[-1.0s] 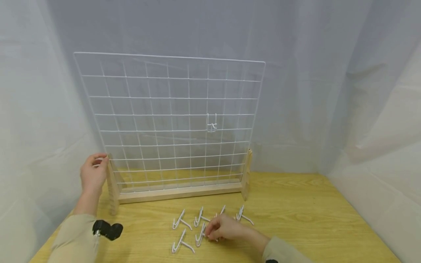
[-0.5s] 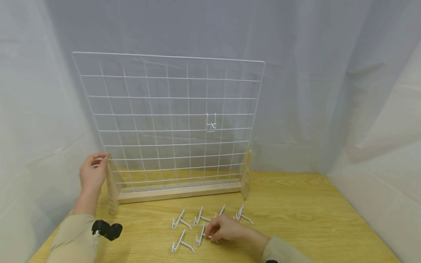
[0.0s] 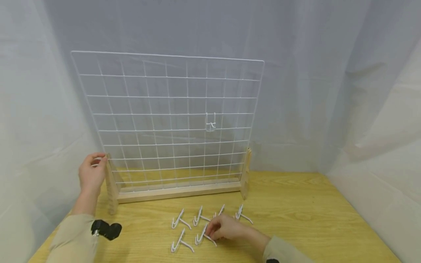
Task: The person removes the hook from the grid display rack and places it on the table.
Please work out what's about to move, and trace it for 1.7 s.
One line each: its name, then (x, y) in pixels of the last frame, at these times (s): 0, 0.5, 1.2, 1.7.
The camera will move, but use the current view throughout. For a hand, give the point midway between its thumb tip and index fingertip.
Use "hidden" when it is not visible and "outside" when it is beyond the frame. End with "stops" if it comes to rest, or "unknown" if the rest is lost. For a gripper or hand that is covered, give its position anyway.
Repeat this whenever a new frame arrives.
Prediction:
right hand: (204, 234) (206, 221) (210, 199) (210, 184)

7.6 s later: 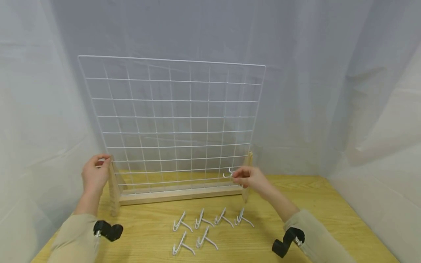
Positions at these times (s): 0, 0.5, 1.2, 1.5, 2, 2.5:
white metal display hook: (231, 175) (233, 191) (228, 215) (228, 224) (226, 232) (227, 234)
right hand: (228, 177) (230, 192) (227, 214) (226, 223) (224, 229) (225, 233)

